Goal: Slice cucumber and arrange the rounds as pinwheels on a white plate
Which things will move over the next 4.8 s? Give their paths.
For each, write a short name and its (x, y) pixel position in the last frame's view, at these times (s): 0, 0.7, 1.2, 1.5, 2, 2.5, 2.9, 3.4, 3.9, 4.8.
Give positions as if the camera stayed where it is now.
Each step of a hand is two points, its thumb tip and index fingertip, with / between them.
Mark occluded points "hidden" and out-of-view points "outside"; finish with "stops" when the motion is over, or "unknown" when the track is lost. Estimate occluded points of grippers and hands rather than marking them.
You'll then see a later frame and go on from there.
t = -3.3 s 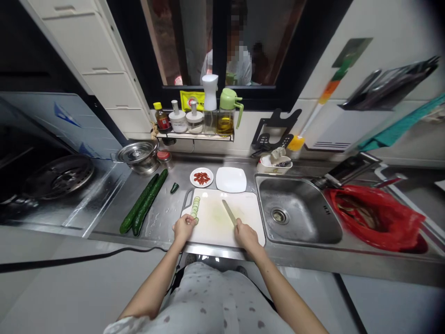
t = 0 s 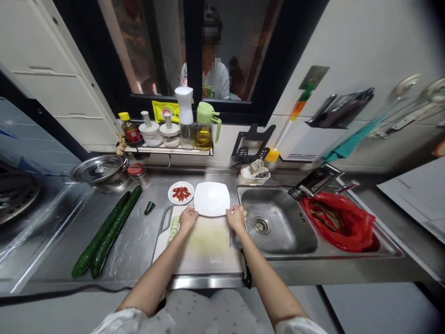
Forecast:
square white plate: (212, 199) (203, 231) stops
thin cucumber slice: (167, 252) (167, 252) (167, 252) (167, 252) (167, 252) (167, 252) (167, 252) (166, 253) (172, 255) (192, 259)
right hand: (228, 210)/(229, 211) (221, 243)/(224, 246) (222, 246)/(223, 249) (223, 243)/(224, 246) (221, 245)/(222, 248) (221, 247)/(220, 249) (226, 243)/(227, 244) (226, 247)/(225, 249) (224, 246)/(223, 248) (200, 240)/(197, 241)

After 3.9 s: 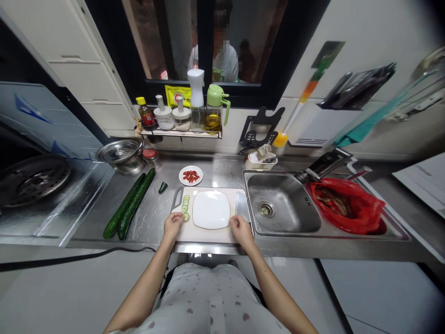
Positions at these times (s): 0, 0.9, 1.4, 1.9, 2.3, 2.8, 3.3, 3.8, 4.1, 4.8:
thin cucumber slice: (189, 216) (206, 210) (206, 205) (208, 204) (209, 200) (210, 197) stops
right hand: (231, 219)/(230, 222) (211, 208)/(208, 210) (210, 210)/(209, 212) (212, 208)/(211, 210) (213, 204)/(212, 206) (214, 202)/(213, 201) (213, 206)/(212, 203) (213, 203)/(213, 201) stops

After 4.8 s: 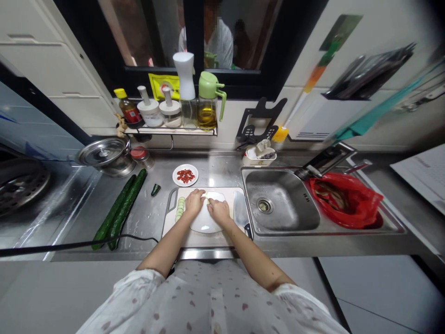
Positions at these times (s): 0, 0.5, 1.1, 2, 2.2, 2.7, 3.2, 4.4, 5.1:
thin cucumber slice: hidden hidden (179, 219) (177, 220) (177, 220) (185, 218) (197, 216) (201, 206) (203, 204)
left hand: (203, 196)/(205, 192) (193, 208)/(195, 203) (175, 221)/(175, 216) stops
right hand: (209, 204)/(210, 201) (211, 208)/(211, 204) (211, 211)/(210, 205) (218, 215)/(217, 210) (218, 216)/(216, 210) (217, 214)/(215, 210) (200, 213)/(199, 213) (204, 213)/(203, 214) (206, 209)/(204, 208)

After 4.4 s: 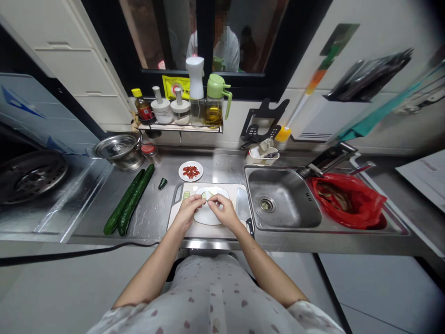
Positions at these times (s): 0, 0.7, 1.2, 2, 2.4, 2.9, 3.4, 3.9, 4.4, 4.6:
left hand: (206, 199)/(203, 199) (206, 193)/(205, 194) (210, 191)/(206, 189) (208, 194)/(206, 190) (208, 193)/(207, 191) (209, 194)/(207, 191) (209, 194)/(207, 191) (208, 193)/(208, 191) (200, 193)/(200, 193) (193, 200)/(193, 200)
right hand: (209, 202)/(208, 203) (211, 200)/(209, 199) (215, 192)/(212, 192) (215, 190)/(214, 191) (216, 190)/(214, 191) (216, 190)/(215, 191) (216, 190)/(215, 190) (216, 193)/(215, 193) (218, 199)/(217, 201) (221, 208)/(219, 211)

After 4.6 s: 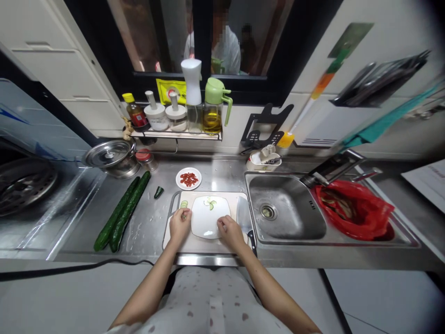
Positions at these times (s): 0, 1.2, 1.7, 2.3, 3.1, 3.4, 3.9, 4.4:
thin cucumber slice: hidden (180, 221) (191, 219) (209, 213) (207, 210) (208, 210) (216, 223) (220, 221)
left hand: (189, 212)/(190, 211) (180, 221)/(177, 220) (189, 216)/(188, 214) (199, 207)/(200, 207) (208, 214)/(204, 210) (208, 214)/(203, 209) (216, 221)/(212, 216) (217, 221)/(219, 215)
right hand: (220, 221)/(217, 224) (222, 233)/(219, 235) (218, 224)/(215, 226) (214, 212)/(211, 213) (213, 216)/(210, 216) (211, 216)/(211, 219) (220, 223)/(219, 227) (224, 224)/(224, 226)

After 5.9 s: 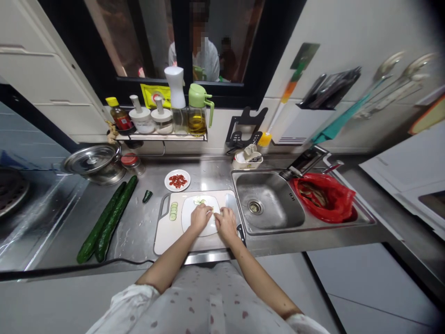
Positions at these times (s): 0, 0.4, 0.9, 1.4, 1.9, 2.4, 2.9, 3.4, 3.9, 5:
thin cucumber slice: (172, 217) (172, 217) (172, 217) (172, 217) (172, 217) (172, 217) (172, 217) (181, 215) (196, 217) (199, 216)
left hand: (211, 211)/(212, 210) (211, 211)/(212, 209) (212, 210)/(212, 209) (211, 210)/(213, 208) (188, 217)/(189, 214) (173, 218)/(167, 218) (173, 218)/(169, 218) (181, 214)/(178, 212) (197, 217)/(194, 213) (198, 217)/(196, 209)
right hand: (218, 218)/(213, 215) (218, 217)/(214, 215) (218, 218)/(214, 216) (218, 218)/(214, 216) (221, 220)/(218, 218) (220, 222)/(216, 220) (221, 223)/(218, 221) (218, 220)/(214, 216) (198, 216)/(197, 215) (201, 220)/(203, 222)

